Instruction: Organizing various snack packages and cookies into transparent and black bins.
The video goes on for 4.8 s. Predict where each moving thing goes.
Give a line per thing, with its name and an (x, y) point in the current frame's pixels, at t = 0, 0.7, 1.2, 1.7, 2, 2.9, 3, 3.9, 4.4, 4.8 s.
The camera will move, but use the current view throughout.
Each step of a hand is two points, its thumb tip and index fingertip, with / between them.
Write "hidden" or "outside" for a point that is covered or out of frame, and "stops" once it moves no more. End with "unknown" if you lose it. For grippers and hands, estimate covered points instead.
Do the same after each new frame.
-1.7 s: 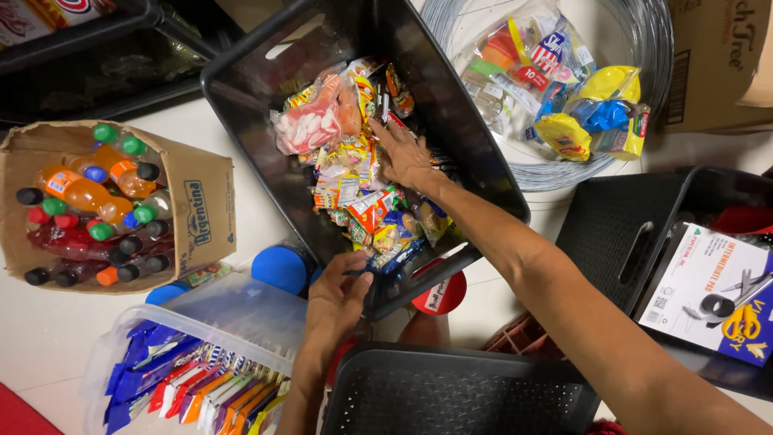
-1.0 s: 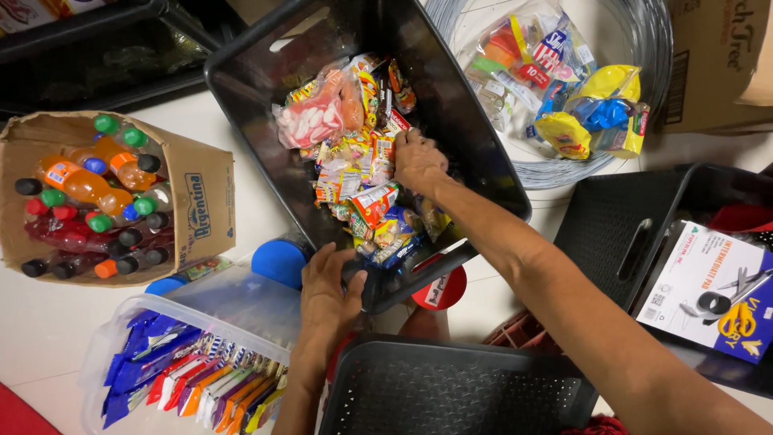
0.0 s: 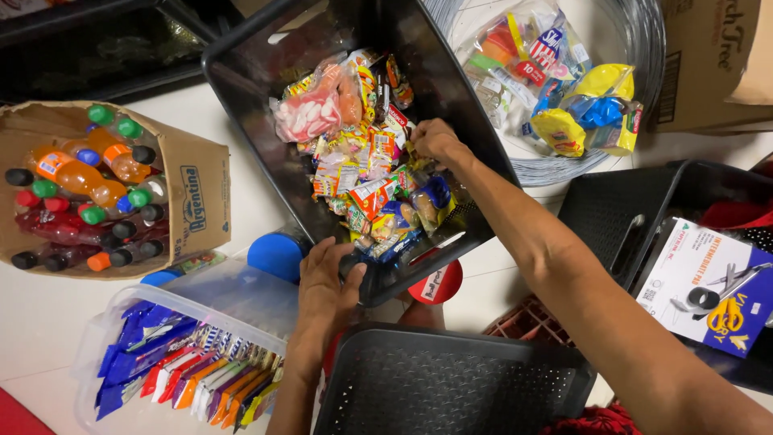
gold Cloud 9 chocolate bar: hidden hidden hidden hidden (400, 153) (314, 233) (312, 233) (212, 311) (165, 411) outside
Cloud 9 Overload chocolate bar: hidden hidden hidden hidden hidden (416, 147) (416, 147) (339, 223) (278, 329) (233, 330)
left hand: (361, 269)/(347, 247) (361, 267)/(349, 245) (356, 249)/(356, 240) (357, 248)/(351, 230) (357, 245)/(346, 223) (339, 241)/(334, 225) (337, 242)/(332, 227) (225, 308)/(238, 288) (201, 396)/(188, 367) outside
right hand: (414, 146)/(412, 142) (418, 177)/(407, 157) (424, 182)/(425, 165) (427, 173)/(425, 172) (411, 172)/(411, 166) (421, 157)/(419, 134) (425, 160)/(420, 135) (396, 253)/(357, 258) (347, 395)/(258, 375) (234, 385)/(204, 352)

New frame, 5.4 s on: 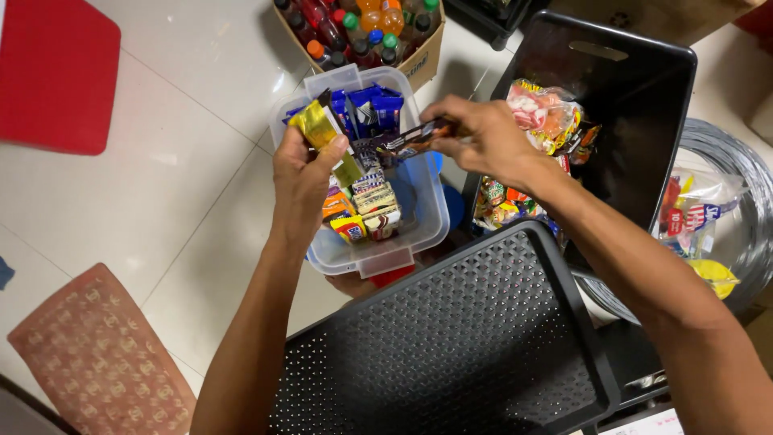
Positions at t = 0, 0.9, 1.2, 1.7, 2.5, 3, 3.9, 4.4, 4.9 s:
gold Cloud 9 chocolate bar: (327, 141) (279, 161) (298, 160) (327, 154) (394, 136) (399, 134) (399, 128) stops
Cloud 9 Overload chocolate bar: (411, 139) (372, 148) (369, 144) (367, 141) (384, 129) stops
left hand: (341, 139)/(334, 119) (317, 168)/(305, 151) (333, 171)/(321, 153) (351, 166)/(340, 147) (395, 168)/(398, 157) (394, 174)/(394, 159) (411, 214)/(411, 214) (407, 216)/(408, 214) (399, 214)/(400, 209)
right hand: (435, 145)/(426, 120) (393, 173)/(392, 175) (389, 173)/(398, 174) (389, 159)/(391, 154) (449, 145)/(426, 128) (464, 153)/(446, 142) (453, 166)/(444, 148) (430, 191)/(415, 168) (434, 191)/(417, 163)

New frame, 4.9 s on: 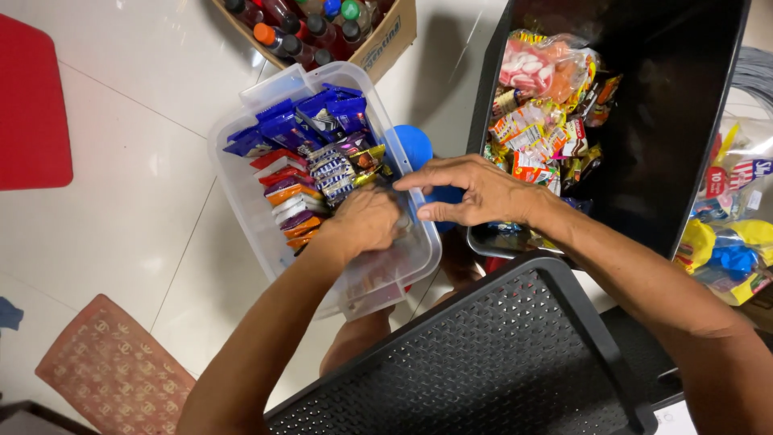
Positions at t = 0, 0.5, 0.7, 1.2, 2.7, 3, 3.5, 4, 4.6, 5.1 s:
gold and brown Cloud 9 chocolate bar: hidden hidden hidden hidden hidden hidden (576, 175) (593, 176) (579, 180) (538, 184)
left hand: (390, 229)/(391, 221) (388, 240)/(384, 237) (389, 238)/(383, 231) (384, 234)/(381, 230) (530, 237)/(538, 206) (535, 231)/(540, 203) (533, 230)/(535, 202) (530, 225)/(535, 199) (569, 215)/(566, 159) (559, 186)/(554, 161)
right hand: (422, 221)/(399, 189) (422, 219)/(400, 188) (421, 221)/(400, 190) (419, 220)/(397, 192) (580, 164)/(588, 150) (571, 162)/(586, 137) (578, 181)/(585, 172) (600, 177)/(602, 166) (610, 177)/(606, 161) (570, 189)/(570, 164)

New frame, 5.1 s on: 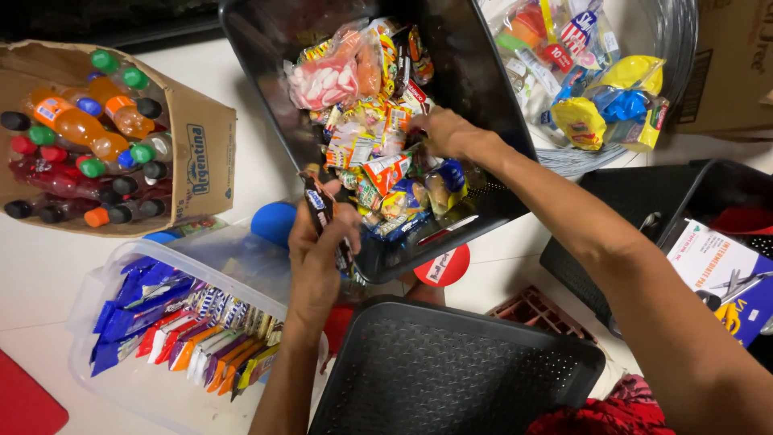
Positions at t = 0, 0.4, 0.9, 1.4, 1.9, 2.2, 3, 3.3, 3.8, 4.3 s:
gold and brown Cloud 9 chocolate bar: (330, 222) (319, 229) (281, 232) (146, 337) outside outside outside outside outside (227, 366)
dark Cloud 9 Overload chocolate bar: hidden (427, 130) (407, 131) (351, 178) (281, 242) (238, 304) (241, 347) (245, 327) (249, 305) (249, 305)
left hand: (344, 213)/(334, 185) (316, 212)/(327, 193) (266, 215)/(273, 191) (86, 331)/(95, 302) outside/(114, 433) (138, 431)/(141, 432) outside outside outside (238, 367)/(229, 362)
right hand: (425, 145)/(409, 124) (439, 144)/(428, 138) (412, 151)/(411, 128) (355, 200)/(338, 171) (265, 284)/(236, 261) (204, 368)/(172, 347) (237, 386)/(225, 393) (255, 367)/(258, 362) (211, 393)/(201, 399) (216, 372)/(190, 387)

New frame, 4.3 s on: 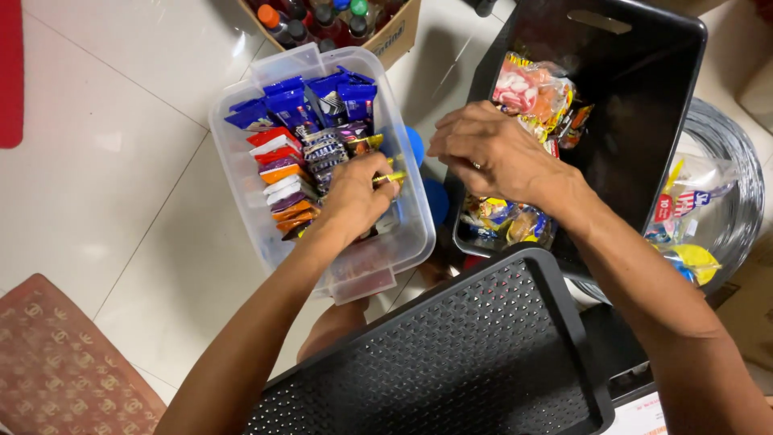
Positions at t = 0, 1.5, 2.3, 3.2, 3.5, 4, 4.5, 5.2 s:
left hand: (394, 187)/(389, 178) (386, 178)/(383, 174) (404, 161)/(394, 155) (527, 222)/(538, 209) (523, 226)/(536, 212) (526, 229)/(535, 215) (517, 233)/(528, 219) (509, 232)/(516, 218)
right hand: (456, 165)/(437, 156) (478, 196)/(475, 185) (556, 230)/(558, 226) (549, 194)/(552, 182) (554, 190)/(559, 157) (550, 191)/(558, 176) (530, 176)/(537, 179) (527, 183)/(559, 170)

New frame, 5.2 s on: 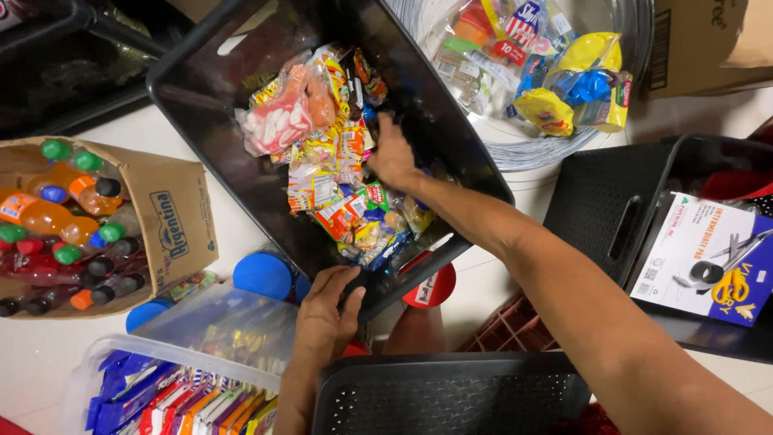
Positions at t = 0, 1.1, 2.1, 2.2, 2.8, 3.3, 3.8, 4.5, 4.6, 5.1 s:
small dark brown snack packet: hidden (333, 273) (326, 275) (326, 276) (329, 272) (336, 274) (330, 270) (308, 271) (300, 274) (232, 326)
brown, orange and yellow snack packets: hidden hidden hidden hidden hidden hidden (392, 121) (348, 105) (357, 117) (385, 148)
left hand: (359, 290)/(355, 268) (342, 286)/(309, 245) (343, 277)/(323, 257) (343, 277)/(323, 257) (347, 276)/(328, 255) (352, 280)/(334, 257) (348, 275)/(331, 256) (330, 272)/(313, 258) (321, 274)/(306, 260) (233, 329)/(222, 311)
right hand: (371, 160)/(379, 117) (329, 247)/(324, 253) (392, 127)/(386, 121) (395, 145)/(382, 123) (395, 150)/(368, 128) (397, 145)/(388, 142) (393, 159)/(384, 137) (374, 134)/(356, 102) (384, 146)/(356, 83) (384, 164)/(361, 129)

